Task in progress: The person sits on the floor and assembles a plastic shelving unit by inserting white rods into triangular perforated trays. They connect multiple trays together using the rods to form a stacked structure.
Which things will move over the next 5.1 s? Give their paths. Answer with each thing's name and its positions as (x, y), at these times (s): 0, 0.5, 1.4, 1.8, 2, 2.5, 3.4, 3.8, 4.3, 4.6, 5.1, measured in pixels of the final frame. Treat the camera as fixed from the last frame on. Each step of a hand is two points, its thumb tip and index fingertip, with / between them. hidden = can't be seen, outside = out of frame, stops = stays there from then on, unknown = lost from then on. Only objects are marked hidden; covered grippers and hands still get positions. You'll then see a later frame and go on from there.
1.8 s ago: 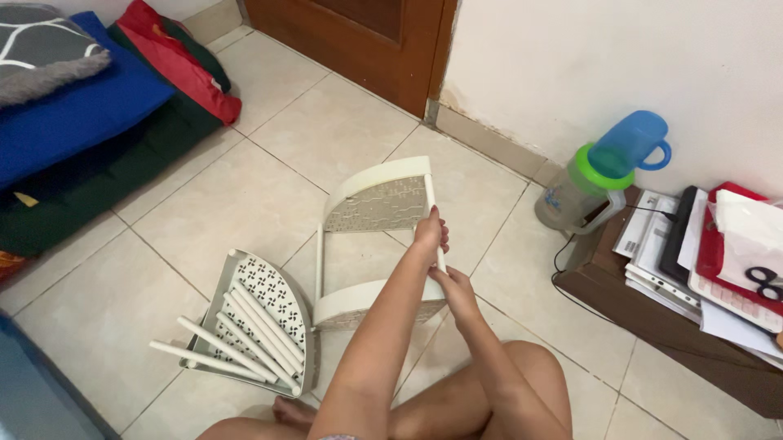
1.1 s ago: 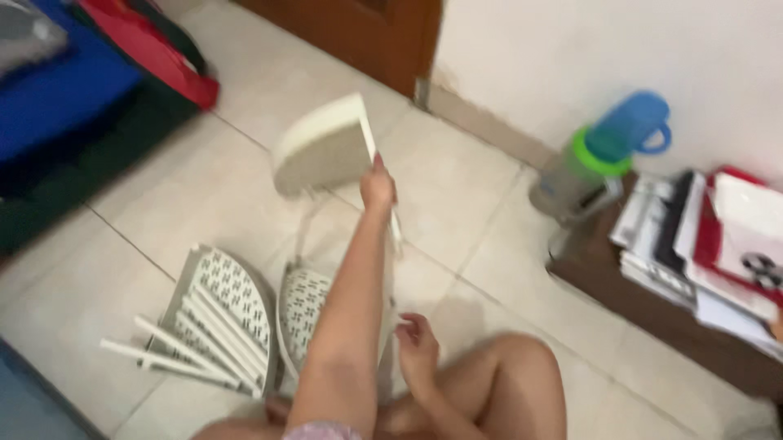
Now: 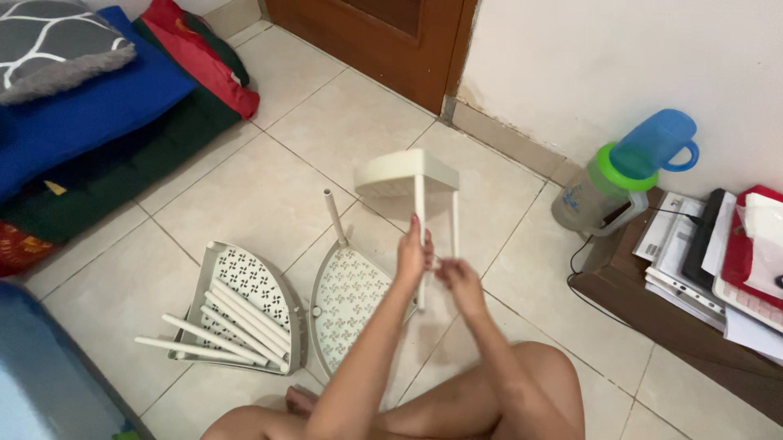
triangular perforated tray: (404, 181) (414, 210) (413, 252) (401, 244) (393, 244) (379, 260) (356, 248) (365, 247) (356, 253) (362, 253) (356, 258)
white plastic rod: (420, 242) (444, 288) (483, 316) (477, 300) (485, 300) (461, 310) (460, 309) (462, 289) (454, 288) stops
white plastic rod: (455, 232) (472, 246) (468, 269) (471, 251) (468, 241) (450, 266) (426, 232) (435, 226) (422, 235) (432, 235) (421, 236)
left hand: (414, 218)/(427, 243) (422, 274)/(444, 290) (421, 274)/(402, 250) (406, 278)/(386, 252) (403, 275)/(382, 254) (387, 289)/(368, 265) (377, 287)/(362, 263) (376, 285)/(359, 263) (374, 282)/(357, 263) (376, 286)/(357, 265) (371, 289)/(355, 271)
right hand: (447, 264)/(440, 262) (435, 241)/(427, 249) (456, 280)/(455, 303) (441, 285)/(450, 295) (433, 283)/(450, 282) (426, 278)/(442, 306) (413, 285)/(409, 303) (402, 275)/(414, 278) (400, 280)/(397, 274) (398, 276)/(402, 281) (392, 280)/(400, 272)

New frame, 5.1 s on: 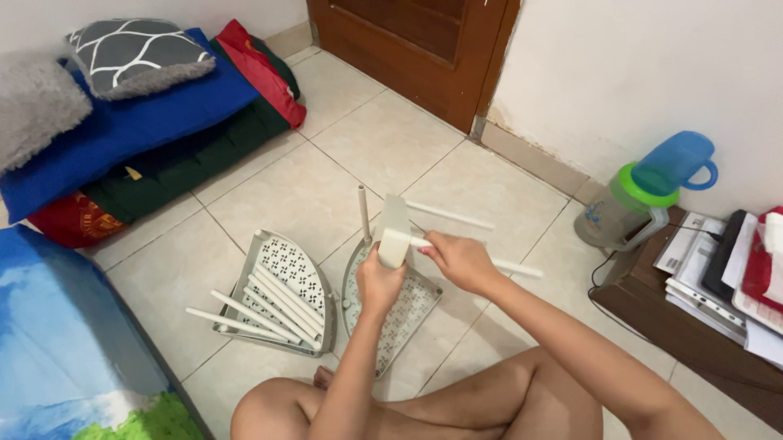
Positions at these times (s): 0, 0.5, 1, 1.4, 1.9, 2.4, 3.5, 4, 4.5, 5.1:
triangular perforated tray: (393, 230) (400, 244) (392, 235) (399, 247) (401, 234) (400, 233) (382, 237) (382, 252) (389, 239) (399, 247)
white plastic rod: (475, 257) (467, 287) (473, 270) (460, 308) (458, 283) (461, 287) (447, 301) stops
white plastic rod: (450, 215) (451, 238) (446, 230) (442, 245) (442, 246) (436, 235) (444, 246) (454, 251) (482, 237) (486, 296)
left hand: (404, 258)/(391, 242) (409, 279)/(397, 254) (404, 261)/(393, 240) (409, 255)/(397, 226) (405, 250)/(390, 228) (404, 249)/(389, 235) (388, 257)/(368, 243) (380, 282)/(358, 271) (371, 289)/(334, 247) (418, 264)/(409, 233)
right hand: (424, 249)/(430, 244) (414, 282)/(425, 282) (420, 248)/(434, 249) (426, 259)/(420, 273) (420, 254)/(430, 254) (425, 253)/(422, 268) (435, 318)/(431, 310) (447, 270)/(453, 255) (464, 220)/(463, 232) (454, 261)/(442, 278)

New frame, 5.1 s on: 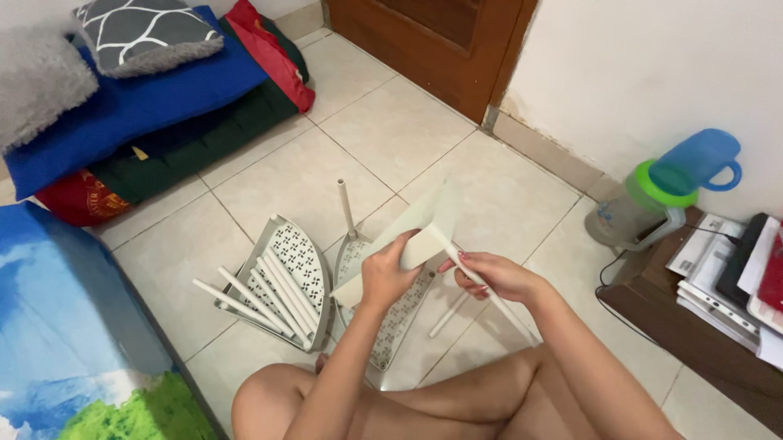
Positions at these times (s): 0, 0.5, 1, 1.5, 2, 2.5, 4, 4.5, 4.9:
triangular perforated tray: (404, 242) (419, 221) (417, 217) (415, 211) (411, 204) (412, 210) (409, 225) (418, 217) (337, 236)
white plastic rod: (492, 295) (496, 272) (488, 263) (472, 264) (471, 249) (485, 250) (459, 267) (449, 265) (449, 265)
left hand: (423, 260)/(415, 227) (420, 259)/(403, 235) (416, 256)/(399, 230) (408, 255)/(393, 236) (410, 252)/(394, 238) (413, 255)/(395, 236) (406, 259)/(393, 240) (409, 266)/(403, 241) (325, 294)/(332, 256)
right hand: (461, 257)/(447, 274) (442, 250)/(456, 250) (441, 243)/(447, 245) (436, 242)/(432, 259) (431, 236)/(427, 243) (427, 242)/(433, 234) (444, 305)/(437, 299) (446, 310)/(441, 291) (465, 317)/(464, 304)

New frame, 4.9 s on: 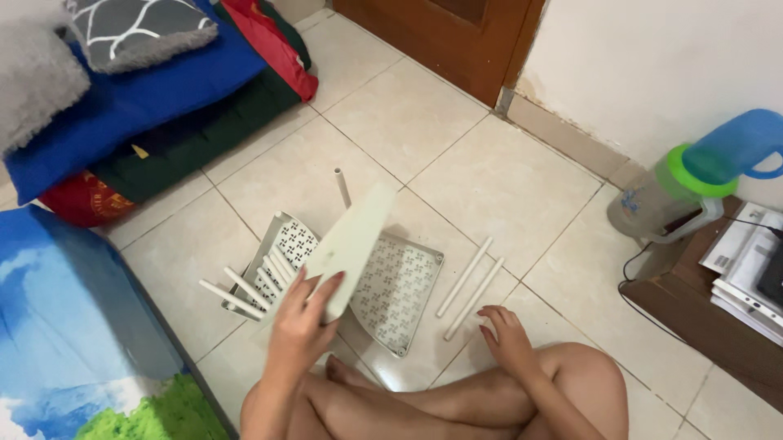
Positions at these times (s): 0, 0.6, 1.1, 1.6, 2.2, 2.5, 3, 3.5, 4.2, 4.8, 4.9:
triangular perforated tray: (343, 254) (273, 283) (281, 284) (269, 290) (278, 292) stops
triangular perforated tray: (391, 288) (391, 288) (391, 281) (398, 275) (418, 294) (419, 262) (450, 250) (452, 251) (460, 256) (445, 255) (442, 253)
white plastic rod: (344, 191) (344, 191) (352, 195) (366, 187) (379, 188) (458, 171) (543, 251) (521, 271) (536, 292) (527, 290) (526, 289)
left hand: (331, 313)/(338, 275) (298, 320)/(307, 295) (339, 322)/(342, 303) (354, 298)/(342, 276) (369, 284)/(359, 291) (371, 262)/(350, 243) (417, 278)/(404, 250) (438, 268)/(413, 228) (445, 261)/(436, 227) (441, 258)/(434, 228) (439, 258)/(433, 228)
right hand: (483, 327)/(481, 312) (398, 362)/(406, 339) (398, 361)/(406, 340) (403, 360)/(418, 344) (431, 378)/(444, 361) (443, 369)/(442, 338) (485, 219)/(494, 224) (488, 242)/(482, 260) (478, 263)/(492, 265) (476, 260)/(481, 253) (474, 261)/(484, 252)

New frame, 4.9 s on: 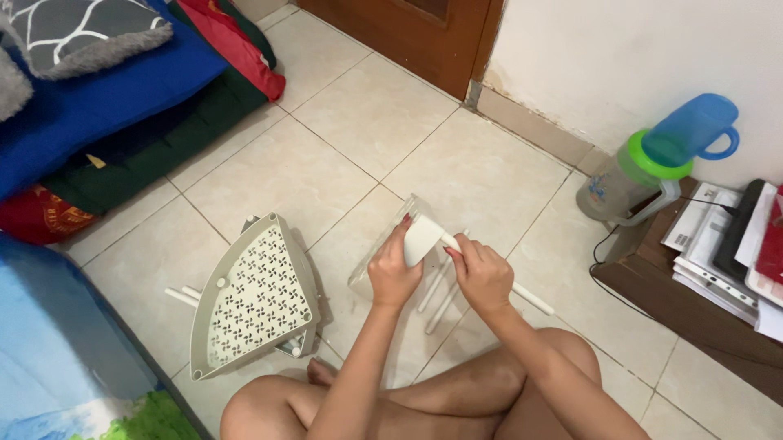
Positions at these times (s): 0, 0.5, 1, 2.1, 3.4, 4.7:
triangular perforated tray: (404, 243) (401, 245) (377, 223) (381, 233) (401, 265) (392, 275)
white plastic rod: (497, 275) (494, 282) (489, 235) (462, 284) (473, 223) (457, 228)
left hand: (414, 250)/(406, 221) (411, 252)/(406, 225) (377, 238)/(362, 212) (383, 251)/(375, 224) (347, 268)/(332, 284) (264, 371)/(271, 365)
right hand: (447, 251)/(457, 241) (445, 254)/(447, 246) (481, 226)/(478, 221) (499, 277)/(501, 280) (476, 258)/(485, 225) (316, 296)/(316, 280)

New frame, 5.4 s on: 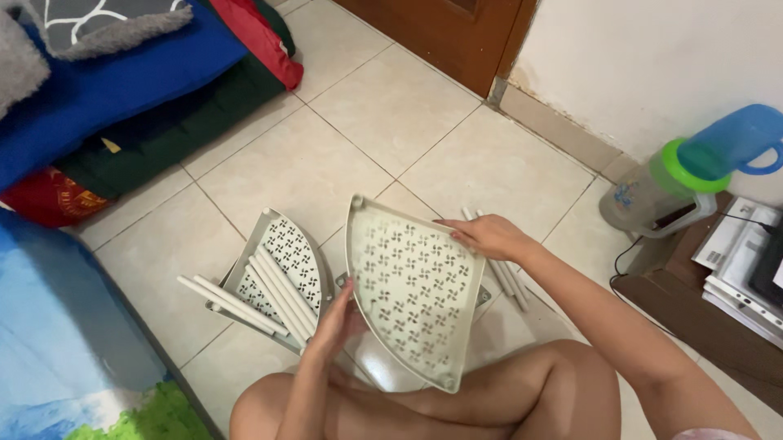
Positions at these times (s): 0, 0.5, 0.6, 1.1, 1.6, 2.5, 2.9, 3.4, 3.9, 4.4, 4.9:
triangular perforated tray: (410, 288) (407, 259) (409, 262) (400, 274) (401, 276) (406, 267) stops
bunch of white plastic rods: (264, 299) (264, 299) (264, 299) (264, 299) (264, 299) (279, 286) (282, 283) (407, 301) (496, 233) (470, 233) (465, 230)
left hand: (355, 286)/(359, 282) (409, 305)/(395, 292) (414, 305)/(399, 295) (370, 328)/(367, 319) (266, 309)/(238, 311) (303, 280)/(254, 294) (299, 275)/(276, 282) (414, 320)/(377, 268) (414, 314)/(373, 282) (370, 315)/(335, 290) (369, 318)/(338, 293)
right hand: (456, 235)/(440, 222) (458, 264)/(473, 249) (469, 252)/(473, 250) (456, 256)/(457, 257) (448, 258)/(461, 240) (465, 270)/(477, 254) (453, 269)/(465, 253) (401, 284)/(394, 276) (479, 229)/(487, 210) (461, 243)/(470, 219) (454, 250)/(489, 211)

